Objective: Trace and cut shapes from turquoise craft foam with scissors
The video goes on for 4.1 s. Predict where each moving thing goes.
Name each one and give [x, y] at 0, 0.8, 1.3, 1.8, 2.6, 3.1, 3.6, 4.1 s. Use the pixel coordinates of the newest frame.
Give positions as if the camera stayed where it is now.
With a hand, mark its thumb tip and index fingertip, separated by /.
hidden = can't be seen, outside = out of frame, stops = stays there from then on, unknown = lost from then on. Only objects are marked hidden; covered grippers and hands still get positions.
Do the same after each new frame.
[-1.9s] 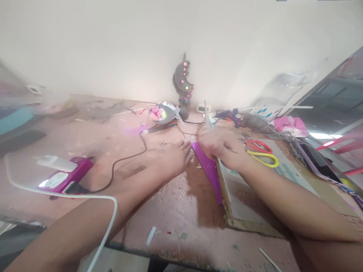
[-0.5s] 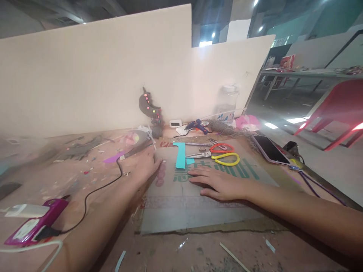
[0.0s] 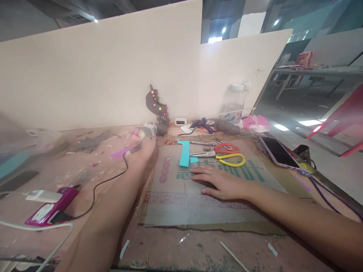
L-shaped turquoise foam strip: [185, 153] [185, 153] [179, 140] [208, 149] [193, 122] [210, 103] [198, 106] [208, 119]
left hand: [165, 136]/[163, 134] [184, 150]/[182, 145] [174, 146]/[176, 140] [199, 148]/[199, 157] [177, 135]/[174, 141] [185, 121]/[182, 129] [181, 123]/[178, 131] [191, 136]/[188, 141]
right hand: [202, 193]/[191, 180] [202, 192]/[191, 181] [202, 190]/[192, 181] [211, 143]/[212, 155] [227, 159]/[216, 152] [217, 157]/[213, 146] unknown

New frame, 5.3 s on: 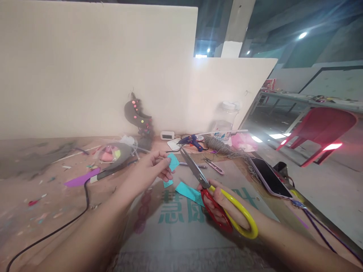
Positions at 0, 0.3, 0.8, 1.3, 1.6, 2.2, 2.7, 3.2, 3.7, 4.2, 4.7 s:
scissors with red and yellow handles: [210, 190] [222, 183] [212, 194] [211, 198] stops
small turquoise foam cutout: [173, 161] [177, 162] [179, 158] [181, 167] [182, 168] [182, 169] [182, 170] [183, 169] [183, 169] [182, 170] [184, 173]
left hand: [174, 157]/[171, 163] [175, 159]/[170, 167] [177, 158]/[170, 163] [180, 170]/[173, 171] [180, 169]/[175, 173] [182, 170]/[175, 173] [181, 170]/[174, 173] [182, 170]/[175, 173] [182, 169]/[174, 172] [181, 171]/[174, 173] [184, 175]/[177, 174]
right hand: [214, 188]/[202, 194] [226, 189]/[206, 182] [218, 212]/[197, 196] [218, 214]/[194, 198] [216, 213]/[194, 197] [215, 213]/[196, 202] [214, 211]/[200, 206] [213, 209]/[200, 205] [212, 209]/[199, 205] [214, 210]/[199, 204] [217, 211]/[199, 206]

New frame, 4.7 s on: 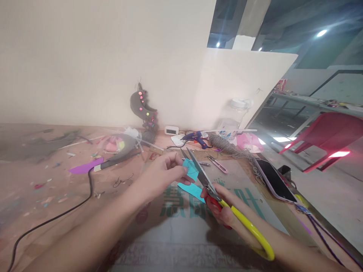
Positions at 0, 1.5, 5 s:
left hand: [190, 171]/[183, 170] [188, 167]/[182, 168] [195, 167]/[189, 174]

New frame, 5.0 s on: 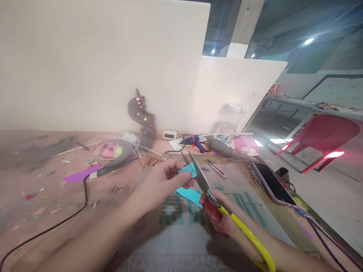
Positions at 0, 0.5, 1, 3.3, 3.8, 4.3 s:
scissors with red and yellow handles: hidden [217, 205] hidden [197, 198] [219, 189] hidden
small turquoise foam cutout: [189, 171] [189, 169] [187, 171] [143, 173] [168, 140] [185, 153]
left hand: [193, 172]/[187, 180] [193, 171]/[188, 177] [192, 172]/[186, 177] [148, 164]/[145, 160] [164, 144]/[157, 153] [184, 150]/[180, 161]

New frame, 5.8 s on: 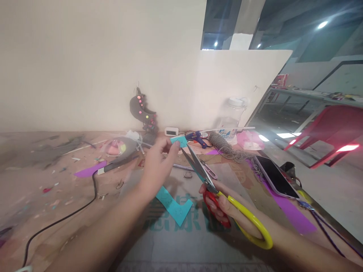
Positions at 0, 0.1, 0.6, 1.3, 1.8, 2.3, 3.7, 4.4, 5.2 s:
small turquoise foam cutout: [179, 141] [181, 143] [177, 140] [186, 147] [193, 157] [194, 158] [194, 163] [194, 162] [199, 161]
left hand: [177, 142]/[174, 153] [179, 144]/[176, 155] [176, 141]/[175, 151] [183, 147]/[178, 158] [193, 156]/[190, 166] [197, 158]/[190, 167] [193, 162]/[185, 172] [191, 162]/[188, 172] [200, 164]/[197, 179]
right hand: [218, 197]/[203, 196] [218, 195]/[203, 195] [217, 198]/[201, 196] [219, 196]/[203, 194] [219, 196]/[205, 193] [220, 200]/[205, 193] [216, 204]/[204, 196] [218, 203]/[203, 196] [220, 200]/[204, 195]

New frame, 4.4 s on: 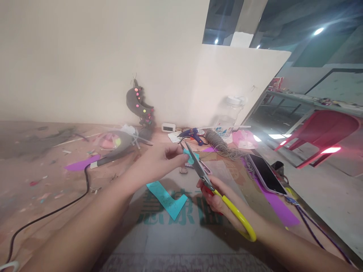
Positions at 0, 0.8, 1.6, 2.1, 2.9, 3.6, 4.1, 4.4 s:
left hand: [188, 157]/[184, 167] [197, 160]/[194, 174] [194, 159]/[189, 173] [191, 158]/[189, 171] [187, 158]/[186, 171] [187, 158]/[184, 170] [184, 155]/[182, 165] [184, 156]/[187, 165]

